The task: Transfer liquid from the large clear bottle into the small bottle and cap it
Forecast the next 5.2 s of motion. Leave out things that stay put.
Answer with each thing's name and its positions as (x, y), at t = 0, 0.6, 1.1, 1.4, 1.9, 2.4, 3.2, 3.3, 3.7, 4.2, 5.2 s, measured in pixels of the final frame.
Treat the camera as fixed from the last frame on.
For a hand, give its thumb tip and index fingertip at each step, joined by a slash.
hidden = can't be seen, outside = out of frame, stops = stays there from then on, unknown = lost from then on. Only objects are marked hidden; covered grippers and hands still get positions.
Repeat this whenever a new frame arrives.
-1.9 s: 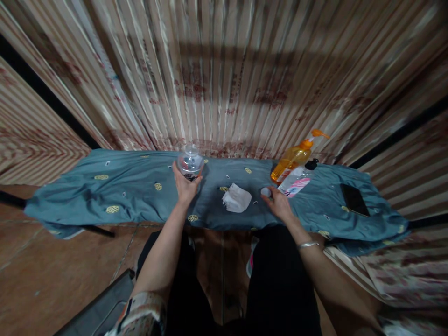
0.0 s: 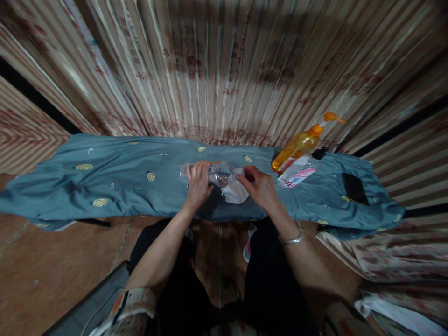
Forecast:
large clear plastic bottle: (209, 174) (210, 174) (209, 173) (210, 169) (211, 164) (209, 164) (215, 163) (214, 161) (213, 159) (225, 169) (199, 162)
white bottle cap: (239, 174) (240, 175) (240, 173) (234, 165) (222, 150) (210, 146) (217, 143) (217, 137) (208, 129) (224, 139) (180, 133)
white tissue: (235, 192) (235, 192) (235, 192) (230, 191) (239, 166) (228, 152) (230, 164) (230, 166) (231, 163) (241, 167) (231, 183)
left hand: (210, 184)/(211, 163) (209, 185)/(212, 164) (209, 185)/(211, 163) (211, 179)/(205, 159) (216, 177)/(200, 155) (219, 177)/(204, 160) (221, 178)/(209, 163) (218, 176)/(207, 163) (224, 173)/(211, 160) (231, 184)/(217, 163) (210, 171)/(197, 162)
right hand: (233, 176)/(237, 173) (233, 178)/(237, 169) (236, 173)/(236, 172) (226, 190)/(231, 179) (239, 166)/(232, 165) (223, 151)/(210, 158) (225, 154)/(218, 169) (225, 157)/(218, 171) (229, 159)/(221, 162) (235, 158)/(226, 172) (236, 169)/(229, 180)

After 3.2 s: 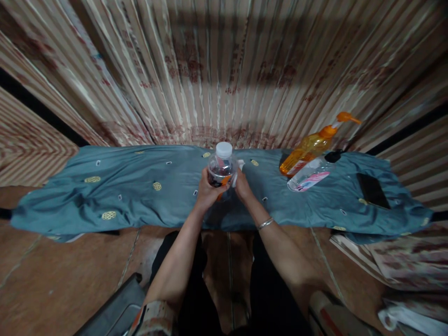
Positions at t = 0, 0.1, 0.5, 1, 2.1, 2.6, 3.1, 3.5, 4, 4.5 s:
large clear plastic bottle: (222, 170) (221, 168) (220, 166) (233, 175) (206, 170) (182, 166) stops
white bottle cap: (224, 149) (224, 143) (213, 136) (231, 144) (187, 142) (173, 143) (170, 144) stops
white tissue: (238, 171) (238, 173) (239, 170) (249, 173) (240, 189) (269, 177) (213, 192) (289, 198) (268, 177) (206, 184)
left hand: (230, 185)/(216, 169) (226, 183)/(214, 170) (232, 180)/(218, 167) (240, 191)/(224, 169) (218, 178)/(204, 169) (196, 177)/(172, 165) unknown
right hand: (232, 161)/(225, 175) (233, 163)/(225, 177) (238, 167)/(228, 169) (243, 164)/(234, 179) (244, 175)/(237, 186) (253, 176)/(259, 171) (214, 205)/(206, 199) (281, 207)/(275, 198) (268, 187)/(263, 178) (202, 198)/(197, 191)

